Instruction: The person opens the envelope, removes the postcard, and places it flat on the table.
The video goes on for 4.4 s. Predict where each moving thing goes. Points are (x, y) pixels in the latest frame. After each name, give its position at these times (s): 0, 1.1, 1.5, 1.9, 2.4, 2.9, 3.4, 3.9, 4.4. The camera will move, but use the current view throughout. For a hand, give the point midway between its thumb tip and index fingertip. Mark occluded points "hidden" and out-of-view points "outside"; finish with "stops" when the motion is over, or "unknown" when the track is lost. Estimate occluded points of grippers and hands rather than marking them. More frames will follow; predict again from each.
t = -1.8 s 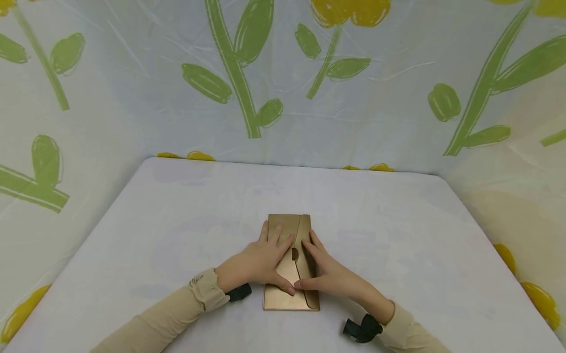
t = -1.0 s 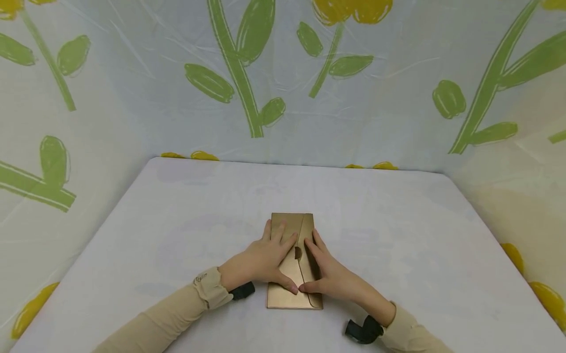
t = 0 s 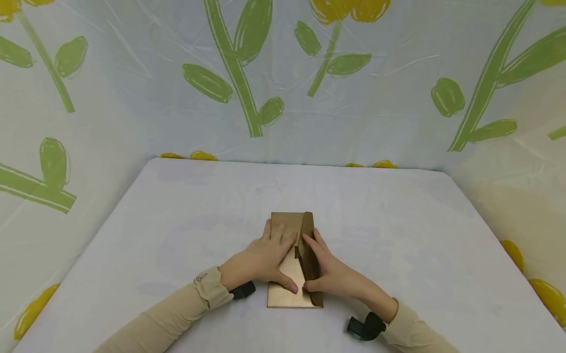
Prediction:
left hand: (300, 262) (299, 262) (299, 262) (299, 261) (299, 261) (313, 250) (318, 247) (319, 245) (319, 241)
right hand: (305, 259) (323, 248) stops

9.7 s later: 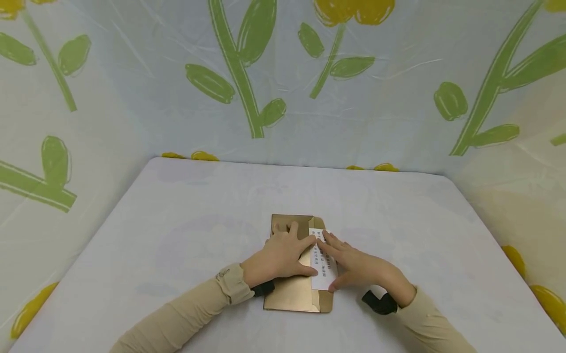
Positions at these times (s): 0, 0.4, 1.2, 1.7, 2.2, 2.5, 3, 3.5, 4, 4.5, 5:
white and green postcard: (322, 260) (326, 260) (327, 259) (328, 259) hidden hidden hidden (354, 260) (361, 261) (367, 261) (372, 260)

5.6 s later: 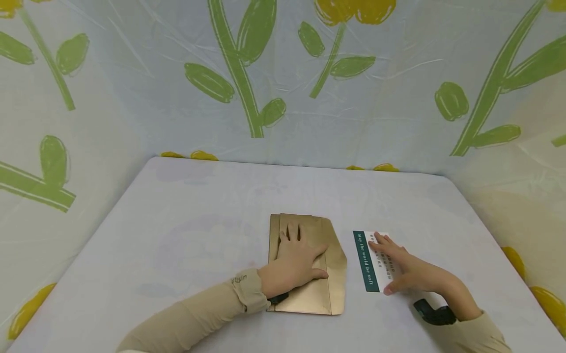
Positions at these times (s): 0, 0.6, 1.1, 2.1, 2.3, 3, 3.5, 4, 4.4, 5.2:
gold envelope: (306, 263) (311, 265) (327, 265) (346, 264) (347, 264) (360, 262) (362, 262) (366, 260) (376, 255) (385, 249)
white and green postcard: (378, 261) (380, 261) (390, 261) (405, 261) (410, 261) (426, 259) (430, 258) (433, 257) (441, 252) (449, 247)
left hand: (329, 261) (330, 296) (348, 297) (372, 294) (375, 296) (391, 296) (377, 307) (377, 315) (391, 313) (399, 309)
right hand: (376, 268) (380, 268) (391, 269) (394, 272) (398, 272) (415, 268) (416, 268) (416, 273) (425, 266) (447, 254)

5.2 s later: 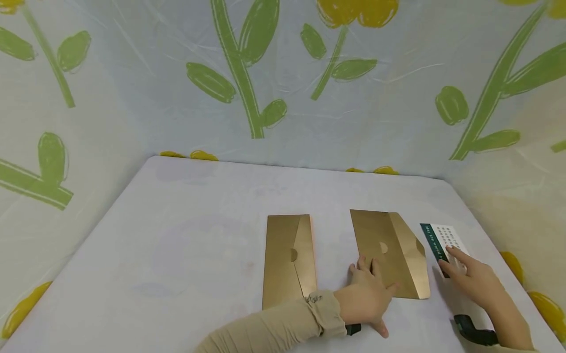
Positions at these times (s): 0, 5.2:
white and green postcard: (448, 250) (439, 204)
right hand: (447, 258) (436, 226)

